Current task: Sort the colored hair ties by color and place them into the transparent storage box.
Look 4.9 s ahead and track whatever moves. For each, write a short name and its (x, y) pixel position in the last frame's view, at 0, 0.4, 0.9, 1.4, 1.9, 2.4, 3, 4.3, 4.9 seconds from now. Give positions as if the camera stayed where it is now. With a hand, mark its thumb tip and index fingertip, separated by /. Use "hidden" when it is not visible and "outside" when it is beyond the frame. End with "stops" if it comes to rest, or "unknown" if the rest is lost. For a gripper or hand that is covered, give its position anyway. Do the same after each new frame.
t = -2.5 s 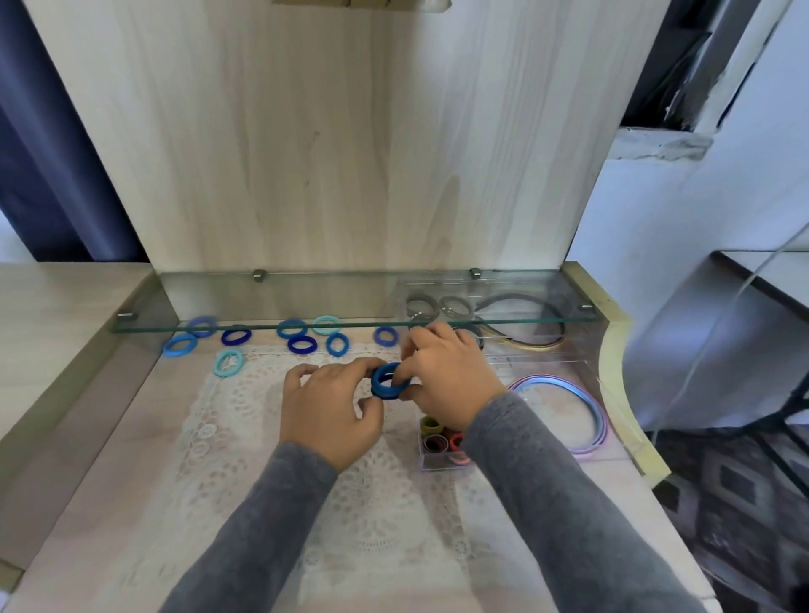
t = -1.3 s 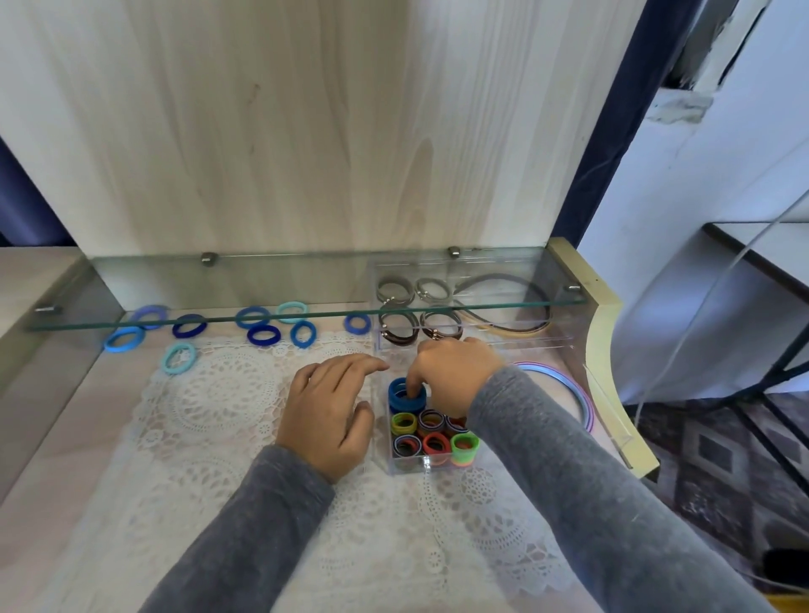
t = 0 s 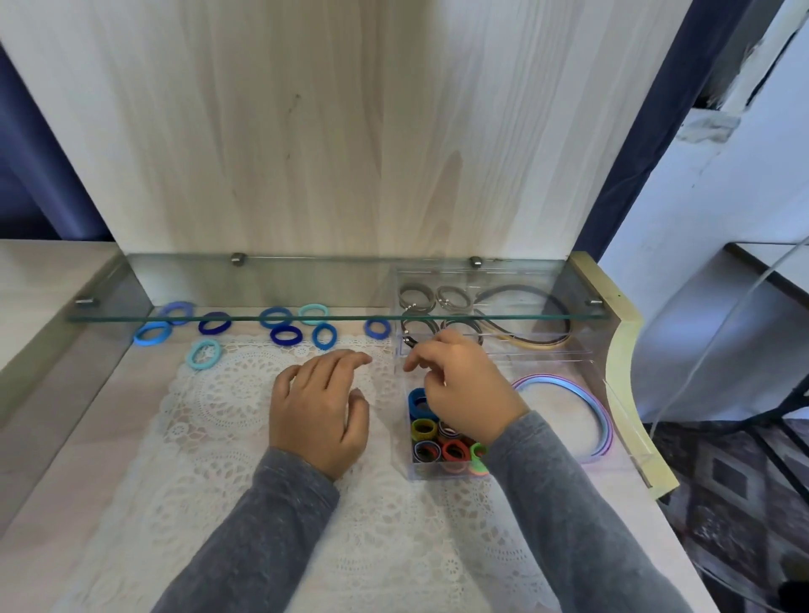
mint hair tie: (204, 355) (204, 355) (204, 355) (269, 388) (264, 399) (264, 399) (264, 399) (264, 399) (279, 438)
bright blue hair tie: (324, 336) (324, 336) (324, 336) (319, 350) (267, 382) (264, 392) (264, 392) (264, 392) (280, 431)
navy hair tie: (286, 335) (286, 335) (286, 335) (286, 335) (286, 335) (280, 335) (298, 352) (267, 395) (285, 423)
left hand: (355, 395)/(365, 361) (251, 394)/(242, 365) (206, 385)/(195, 359) (252, 406)/(261, 399) (227, 389)/(236, 361) (228, 388)/(240, 360) (233, 382)/(227, 343) (234, 387)/(232, 353) (241, 431)/(278, 405)
right hand: (433, 371)/(403, 368) (326, 380)/(324, 348) (311, 355)/(319, 325) (329, 359)/(326, 352) (296, 386)/(281, 380) (314, 363)/(285, 331) (307, 356)/(306, 352) (284, 411)/(270, 395) (290, 432)/(278, 416)

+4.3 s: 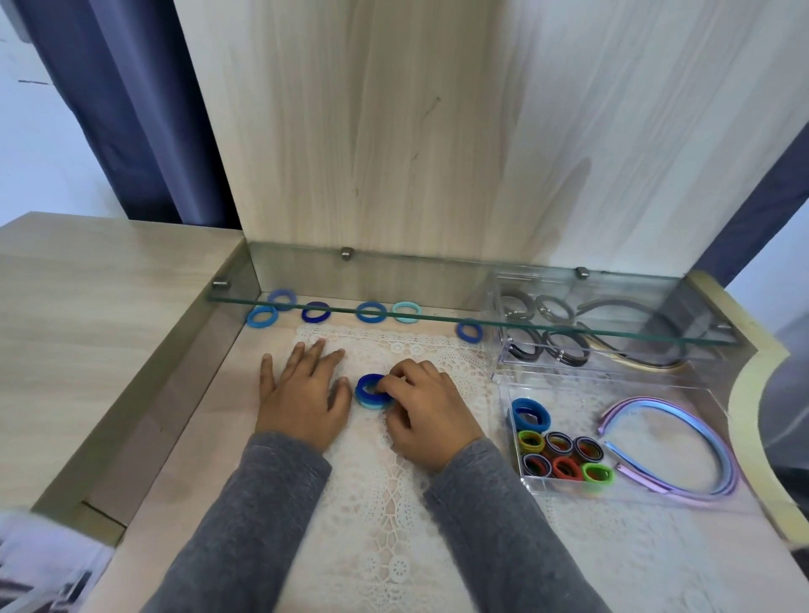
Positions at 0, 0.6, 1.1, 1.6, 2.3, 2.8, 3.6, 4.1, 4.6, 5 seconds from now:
mint hair tie: (372, 401) (387, 431) (406, 430) (537, 410) (566, 417) hidden hidden hidden hidden hidden
bright blue hair tie: (372, 394) (389, 424) (409, 422) (540, 403) (569, 412) (571, 424) hidden hidden hidden hidden
navy hair tie: (373, 387) (391, 416) (412, 412) (544, 394) (574, 407) (572, 417) (569, 424) stops
left hand: (343, 375)/(340, 342) (356, 419)/(385, 398) (372, 422)/(409, 394) (507, 404)/(545, 371) (526, 395)/(552, 382) (532, 396)/(553, 391) (529, 398)/(550, 391) (524, 393)/(534, 386) (518, 373)/(523, 391) (517, 372)/(521, 393)
right hand: (392, 404)/(377, 387) (401, 426)/(387, 409) (427, 416)/(411, 404) (561, 399)/(546, 389) (591, 415)/(570, 402) (604, 412)/(560, 403) (585, 424)/(547, 406) (614, 408)/(576, 390) (593, 409)/(566, 395) (597, 410)/(565, 395)

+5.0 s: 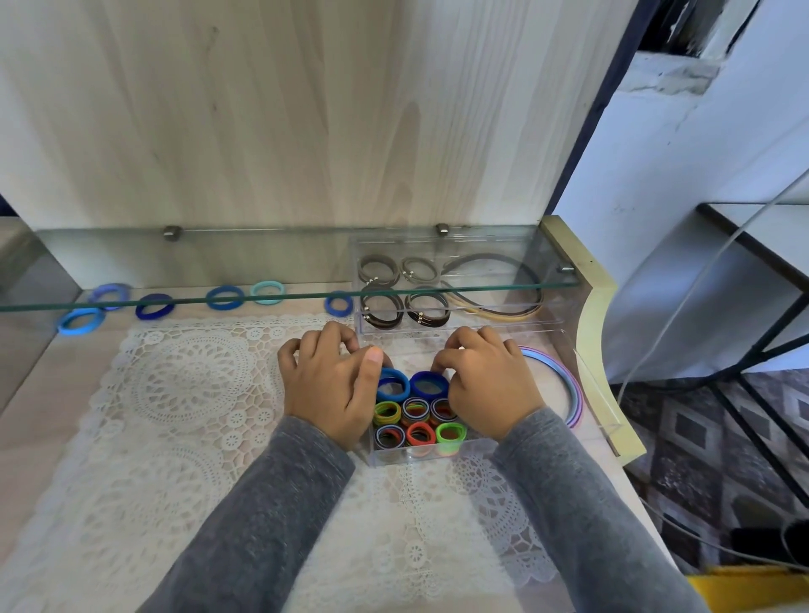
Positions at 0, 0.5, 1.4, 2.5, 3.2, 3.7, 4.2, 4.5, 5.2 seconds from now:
navy hair tie: (154, 307) (154, 307) (154, 307) (170, 333) (206, 362) stops
periwinkle hair tie: (339, 303) (339, 303) (339, 303) (321, 316) (236, 332) (203, 355) stops
light blue hair tie: (81, 321) (81, 321) (81, 321) (81, 321) (81, 321) (77, 321) (109, 326) (197, 342) (210, 351)
left hand: (361, 343)/(381, 362) (312, 354)/(326, 347) (182, 362)/(178, 333) (154, 349)/(155, 341) (139, 349)/(132, 329) (87, 338)/(72, 329) (91, 345)/(95, 336) (168, 348)/(179, 347) (186, 366)/(193, 356)
right hand: (452, 367)/(426, 357) (398, 360)/(385, 343) (245, 363)/(269, 319) (308, 343)/(318, 323) (244, 347)/(240, 340) (211, 363)/(215, 360) (246, 343)/(244, 333) stops

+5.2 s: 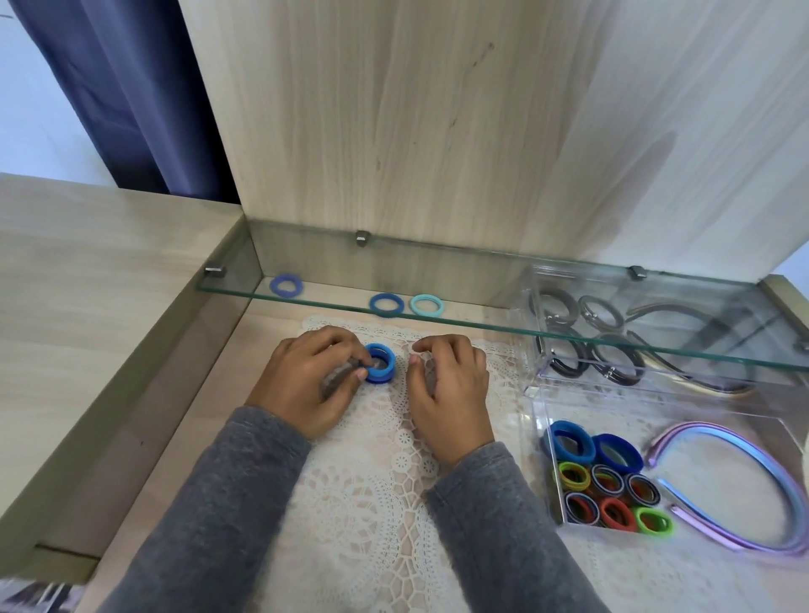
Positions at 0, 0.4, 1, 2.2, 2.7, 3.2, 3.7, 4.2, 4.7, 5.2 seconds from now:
navy hair tie: (377, 372) (377, 372) (384, 388) (515, 419) hidden hidden hidden hidden hidden hidden
periwinkle hair tie: (377, 367) (377, 367) (384, 382) (517, 414) hidden hidden hidden hidden hidden hidden
light blue hair tie: (378, 359) (375, 359) (386, 377) (522, 412) (622, 410) (585, 406) (582, 406) (567, 402) (578, 410) (568, 410)
left hand: (359, 371)/(366, 363) (335, 347)/(347, 326) (327, 374)/(347, 345) (464, 439)/(510, 385) (560, 430)/(606, 376) (535, 432)/(567, 392) (540, 448)/(565, 447) (539, 454)/(563, 451) stops
right hand: (414, 357)/(413, 347) (396, 389)/(381, 357) (391, 406)/(389, 382) (540, 447)/(535, 426) (641, 435)/(635, 427) (637, 442)/(611, 429) (596, 410)/(578, 395) (586, 404)/(562, 391) (605, 388)/(574, 380) (573, 408)/(543, 397)

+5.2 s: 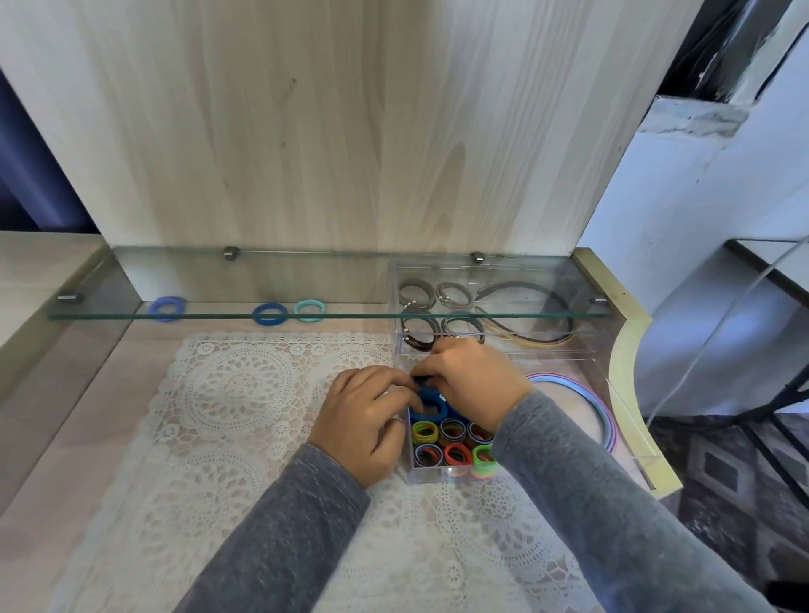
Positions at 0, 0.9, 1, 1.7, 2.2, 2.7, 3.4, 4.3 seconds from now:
medium blue hair tie: (271, 313) (271, 313) (271, 313) (271, 313) (271, 313) (271, 313) (271, 324) (259, 362)
mint hair tie: (308, 310) (308, 310) (308, 310) (308, 310) (308, 310) (308, 310) (316, 318) (257, 350)
left hand: (394, 420)/(416, 410) (377, 402)/(391, 388) (376, 402)/(390, 389) (317, 382)/(327, 361) (242, 377)/(242, 355) (259, 348)/(240, 312) (262, 336)/(262, 331) (206, 346)/(200, 334)
right hand: (427, 375)/(406, 371) (449, 376)/(448, 369) (449, 376)/(453, 368) (424, 371)/(416, 364) (301, 393)/(310, 374) (299, 348)/(320, 304) (307, 340)/(320, 318) (262, 357)/(258, 351)

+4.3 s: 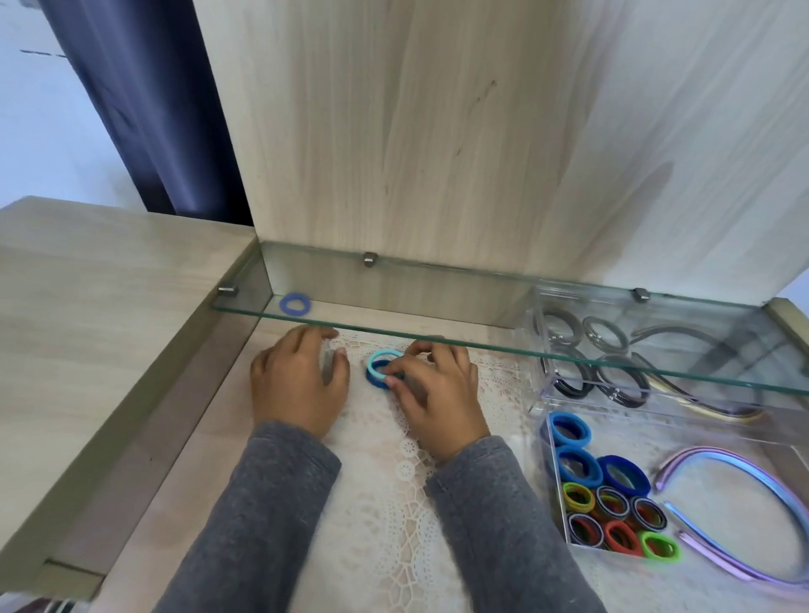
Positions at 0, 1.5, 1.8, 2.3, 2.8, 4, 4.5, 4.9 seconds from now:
medium blue hair tie: (382, 377) (382, 377) (382, 377) (382, 377) (382, 377) (408, 412) (421, 438) (432, 452)
periwinkle hair tie: (295, 303) (381, 362) (386, 360) (387, 367) (385, 369) (412, 405) (424, 431) (434, 444)
left hand: (334, 353)/(329, 339) (351, 355)/(359, 356) (358, 359)/(366, 355) (360, 362)/(368, 365) (345, 367)/(369, 338) (371, 427)/(394, 384) (390, 455)/(414, 403) (393, 462)/(425, 418)
right hand: (391, 375)/(386, 368) (431, 362)/(433, 350) (430, 363)/(432, 350) (430, 362)/(430, 351) (416, 389)/(391, 361) (422, 412)/(411, 394) (439, 442)/(427, 419) (456, 452)/(438, 428)

